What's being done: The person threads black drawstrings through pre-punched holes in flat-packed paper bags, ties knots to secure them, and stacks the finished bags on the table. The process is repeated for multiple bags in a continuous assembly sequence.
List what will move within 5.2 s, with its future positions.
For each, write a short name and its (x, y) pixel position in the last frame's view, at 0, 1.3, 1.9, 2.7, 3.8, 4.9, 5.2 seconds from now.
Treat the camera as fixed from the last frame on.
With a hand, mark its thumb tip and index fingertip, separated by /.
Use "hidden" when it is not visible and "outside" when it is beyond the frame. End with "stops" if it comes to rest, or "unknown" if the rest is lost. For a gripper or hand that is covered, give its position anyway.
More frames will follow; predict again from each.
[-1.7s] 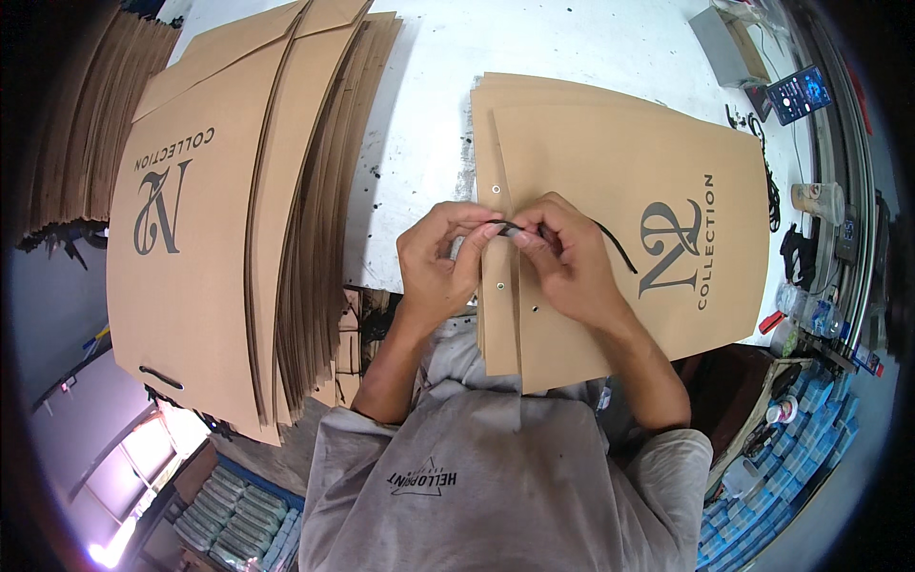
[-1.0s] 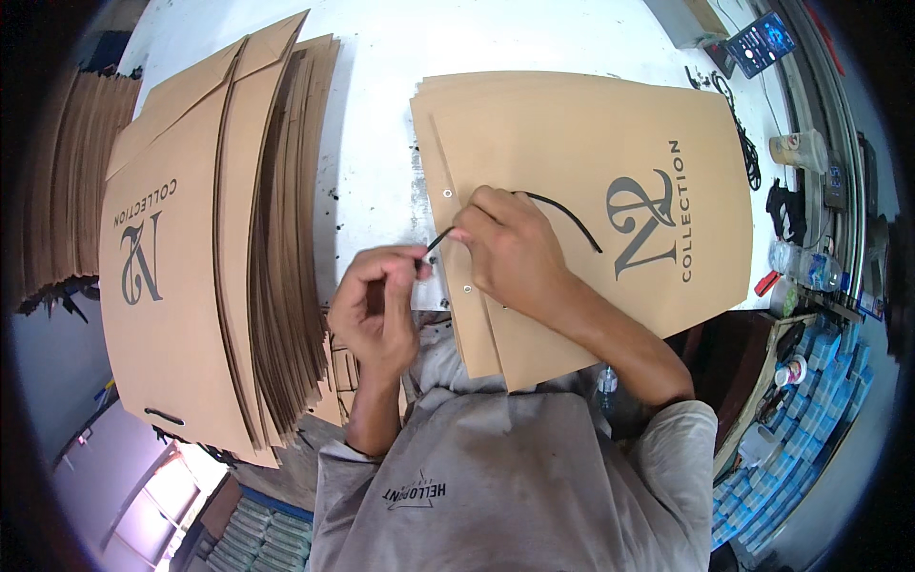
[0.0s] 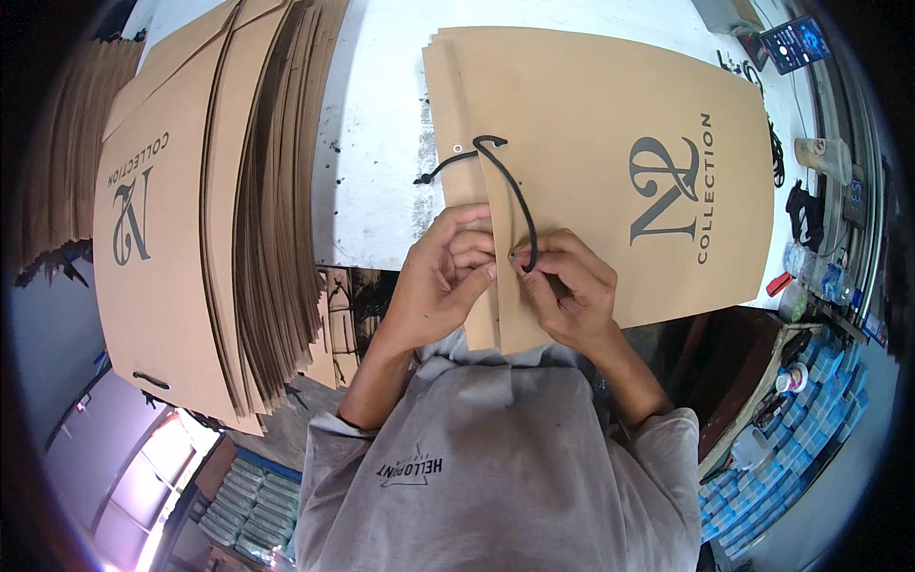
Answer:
brown paper bag with logo: (615, 186) (633, 182) (619, 185) (620, 194) (611, 210) stops
black drawstring cord: (500, 160) (499, 188) (504, 191) (465, 310) stops
black drawstring cord: hidden hidden hidden hidden (645, 249) (631, 232) (629, 234)
left hand: (495, 269)/(492, 208) (485, 263)/(466, 221) (492, 264)/(499, 246) (490, 354)/(505, 327) (439, 207)/(426, 185) (463, 202)/(463, 171) (465, 207)/(465, 168)
right hand: (528, 265)/(530, 265) (492, 263)/(492, 243) (507, 258)/(500, 257) (762, 204)/(764, 190) (529, 211)/(527, 196) (493, 194)/(489, 186) (496, 195)/(494, 185)

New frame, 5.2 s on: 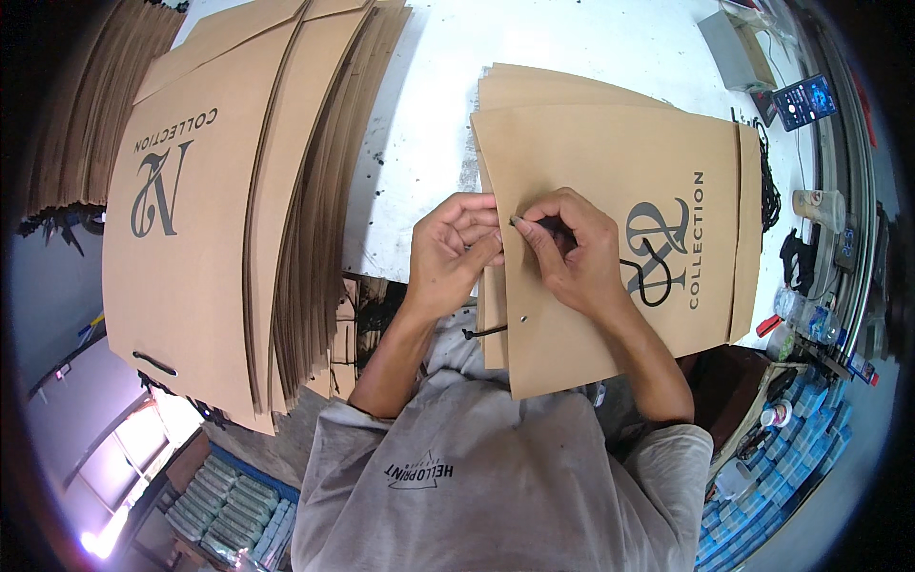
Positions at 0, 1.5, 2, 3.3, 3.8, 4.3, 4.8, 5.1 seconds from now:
brown paper bag with logo: (626, 246) (628, 248) (627, 242) (634, 231) (635, 226) stops
black drawstring cord: (642, 272) (590, 221) (570, 214) (552, 252) (536, 230) (528, 226) (529, 225) (520, 221)
left hand: (498, 234)/(501, 198) (490, 235)/(492, 222) (424, 240)/(411, 220) (456, 273)/(445, 234) (508, 300)/(503, 268) (496, 283)/(497, 273) (492, 287)/(494, 278) (438, 280)/(439, 274)
right hand: (529, 226)/(529, 216) (513, 227)/(504, 225) (587, 260)/(601, 226) (557, 299)/(570, 277) (516, 309)/(517, 297) (525, 288)/(522, 283) (524, 287)/(524, 276) (505, 300)/(507, 277)

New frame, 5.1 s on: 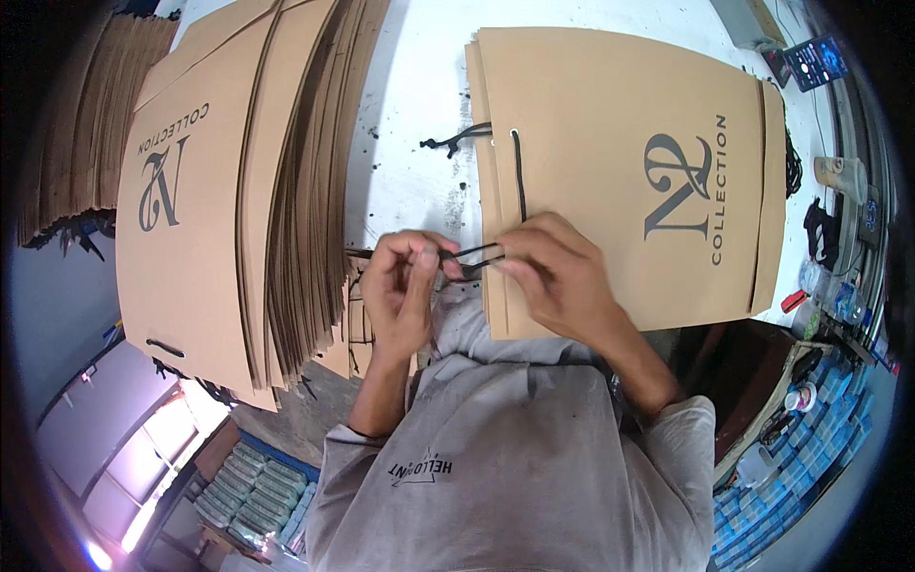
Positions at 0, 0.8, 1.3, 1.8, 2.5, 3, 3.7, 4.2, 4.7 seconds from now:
brown paper bag with logo: (636, 183) (251, 181) (190, 210) stops
brown paper bag with logo: hidden (621, 177) (621, 177) (621, 177) (627, 181) (640, 186) stops
black drawstring cord: (519, 186) (167, 431) (172, 369) stops
black drawstring cord: hidden hidden (780, 166) (682, 205) (668, 179) (674, 203) (668, 208) (535, 163) (537, 161)
left hand: (434, 250)/(435, 244) (141, 442)/(154, 427) (145, 430)/(165, 423) (499, 231)/(488, 225) (492, 179)/(470, 151) (498, 171)/(498, 144) (489, 167)/(489, 149) (499, 158)/(513, 146) (479, 172)/(479, 155)
right hand: (506, 269)/(506, 244) (818, 205)/(823, 198) (793, 172)/(798, 177) (727, 206)/(714, 188) (588, 209)/(586, 196) (543, 157)/(549, 151) (543, 156)/(542, 141) (514, 233)/(491, 232) (513, 170)/(507, 162)

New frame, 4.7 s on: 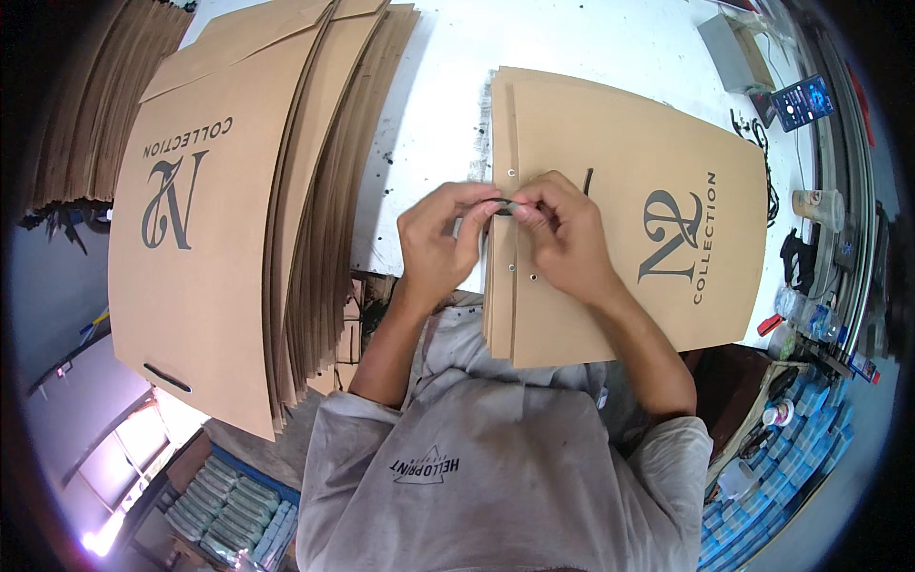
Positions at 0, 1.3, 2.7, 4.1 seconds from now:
brown paper bag with logo: (632, 222) (632, 220) (638, 216) (609, 226)
black drawstring cord: (543, 200) (547, 202) (544, 205) (516, 225)
left hand: (489, 206)/(491, 191) (513, 267)/(510, 229) (507, 269)/(504, 255) (518, 375)/(546, 333)
right hand: (521, 207)/(516, 199) (566, 287)/(567, 278) (531, 265)/(527, 251) (692, 256)/(714, 226)

